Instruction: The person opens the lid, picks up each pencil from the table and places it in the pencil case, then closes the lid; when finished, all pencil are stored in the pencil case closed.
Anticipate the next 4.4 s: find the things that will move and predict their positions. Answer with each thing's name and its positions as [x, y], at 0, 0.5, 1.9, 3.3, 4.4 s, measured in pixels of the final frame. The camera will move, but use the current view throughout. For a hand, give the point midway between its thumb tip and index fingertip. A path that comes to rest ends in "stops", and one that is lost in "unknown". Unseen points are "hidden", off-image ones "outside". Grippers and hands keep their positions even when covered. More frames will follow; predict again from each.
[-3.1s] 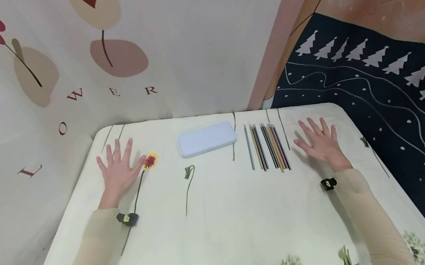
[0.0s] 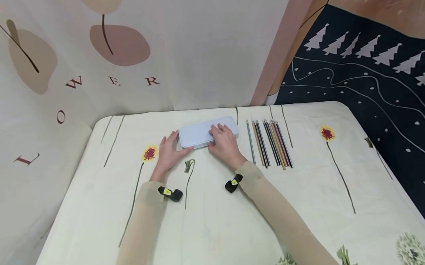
right hand: [206, 136] [205, 137] [205, 136] [207, 117] [205, 110]

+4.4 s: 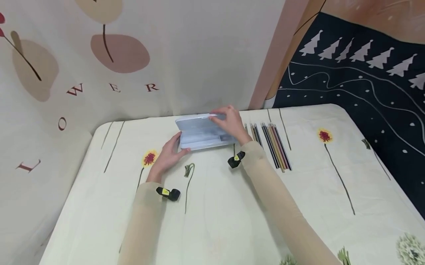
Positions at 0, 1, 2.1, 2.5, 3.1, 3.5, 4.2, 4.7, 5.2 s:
right hand: [204, 115] [205, 113] [232, 113] [248, 118] [270, 124] [280, 127] [280, 140] [278, 142] [277, 143]

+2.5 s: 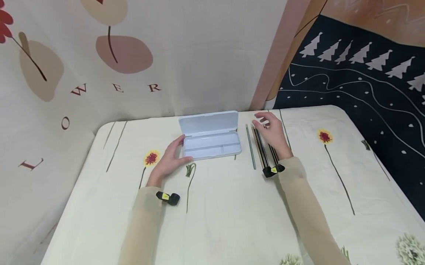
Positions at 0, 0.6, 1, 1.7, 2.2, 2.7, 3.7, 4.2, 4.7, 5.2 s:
dark blue pencil: [283, 147] [283, 147] [283, 147] [283, 147] [283, 147] [284, 148] [290, 140] [288, 138] [276, 139] [262, 140]
right hand: [249, 118] [270, 124] [281, 128] [280, 140] [279, 142] [277, 143] [284, 139] [281, 136] [269, 137] [256, 139]

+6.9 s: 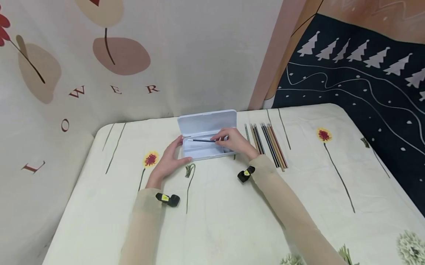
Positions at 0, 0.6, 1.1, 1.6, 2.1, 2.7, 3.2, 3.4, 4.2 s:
right hand: [208, 142] [203, 143] [204, 144] [208, 139] [216, 138] [239, 137] [259, 137] [270, 136] [274, 143]

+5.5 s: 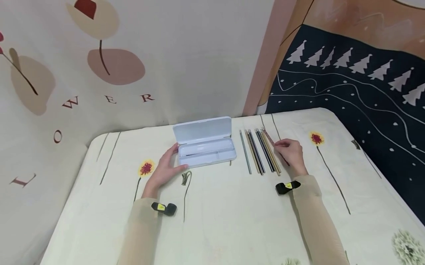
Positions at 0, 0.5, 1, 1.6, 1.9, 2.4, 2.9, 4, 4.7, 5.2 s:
red pencil: [276, 148] [279, 147] [278, 145] [269, 145] [263, 144] [252, 143] [245, 143] [216, 144] [206, 147] [207, 148]
right hand: [271, 146] [275, 146] [273, 144] [263, 144] [258, 144] [249, 143] [242, 143] [213, 145] [202, 146] [203, 147]

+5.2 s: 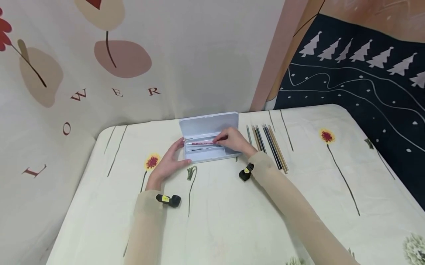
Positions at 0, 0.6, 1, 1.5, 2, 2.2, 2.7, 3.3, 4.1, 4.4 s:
right hand: [209, 142] [209, 144] [211, 142] [217, 141] [232, 141] [239, 141] [256, 147] [273, 148] stops

